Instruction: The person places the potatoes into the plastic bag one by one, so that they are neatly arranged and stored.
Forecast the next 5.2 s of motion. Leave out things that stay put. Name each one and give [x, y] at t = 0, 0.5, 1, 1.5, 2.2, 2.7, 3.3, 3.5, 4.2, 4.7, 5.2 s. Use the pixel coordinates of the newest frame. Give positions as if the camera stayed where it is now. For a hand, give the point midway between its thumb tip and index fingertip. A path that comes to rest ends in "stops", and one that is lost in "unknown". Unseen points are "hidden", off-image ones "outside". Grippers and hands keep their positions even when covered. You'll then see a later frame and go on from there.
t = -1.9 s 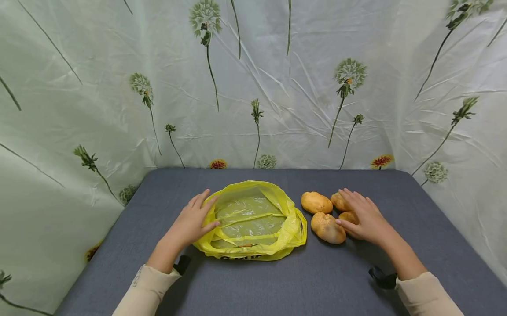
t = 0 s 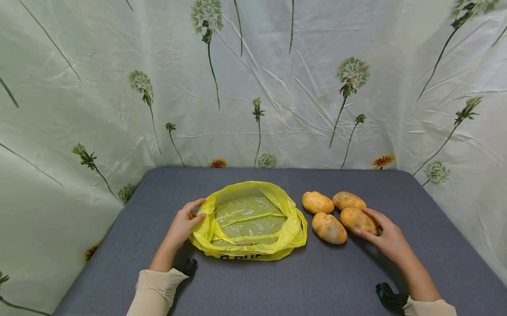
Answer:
yellow-brown potato: [358, 220] [352, 210] [328, 200] [296, 197] [256, 198] [240, 200] [231, 204] stops
right hand: [359, 221] [353, 211] [330, 201] [294, 198] [252, 198] [237, 199] [227, 202] [227, 201] [234, 198] [254, 196] [289, 203]

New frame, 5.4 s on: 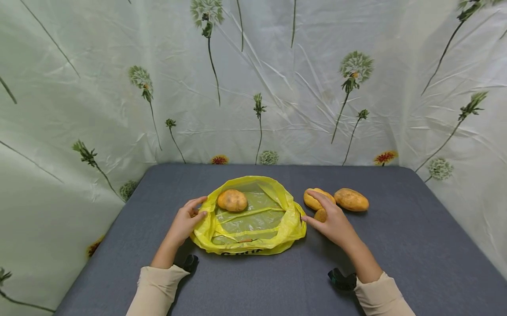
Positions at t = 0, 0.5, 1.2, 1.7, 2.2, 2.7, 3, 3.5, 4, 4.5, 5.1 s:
potato with gray patch: [324, 218] [330, 224] [330, 224] [331, 223] [328, 217] [317, 208] [303, 198] [278, 191] [263, 190] [261, 194] [261, 195]
right hand: [303, 206] [329, 218] [335, 223] [335, 222] [334, 218] [323, 209] [307, 200] [279, 191] [262, 188] stops

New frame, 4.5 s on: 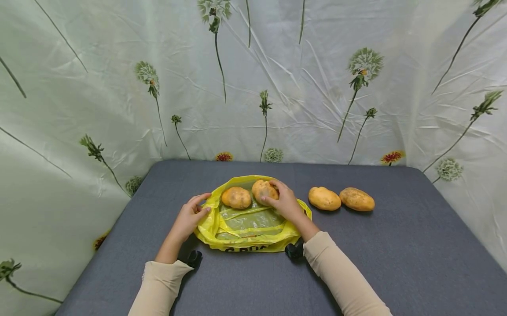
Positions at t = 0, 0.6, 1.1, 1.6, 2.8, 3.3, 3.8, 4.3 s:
right hand: [263, 189] [265, 189] [275, 182] [299, 184] [362, 196] [362, 202] [364, 202] [363, 198]

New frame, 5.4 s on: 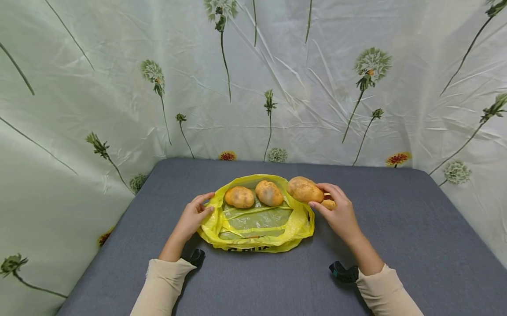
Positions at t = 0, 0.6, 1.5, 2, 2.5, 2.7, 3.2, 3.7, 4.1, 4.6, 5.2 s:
long brown potato: [306, 190] [264, 201] [236, 217] [235, 221] stops
right hand: [311, 197] [269, 205] [238, 217] [236, 219] [241, 216] [247, 211] [273, 198] [307, 193] [324, 193] [336, 196] [331, 200]

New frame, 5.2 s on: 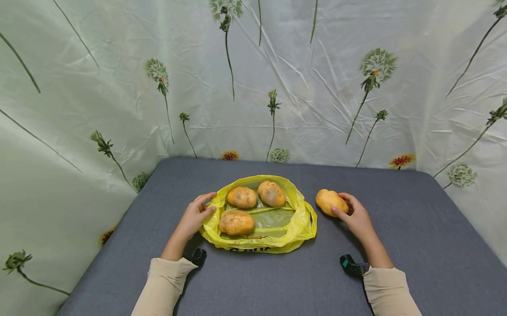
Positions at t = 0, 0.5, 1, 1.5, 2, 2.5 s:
golden yellow potato: [332, 203] [330, 198] [318, 194] [298, 200] [280, 207] [270, 212]
right hand: [334, 202] [334, 198] [322, 196] [300, 202] [281, 208] [269, 213]

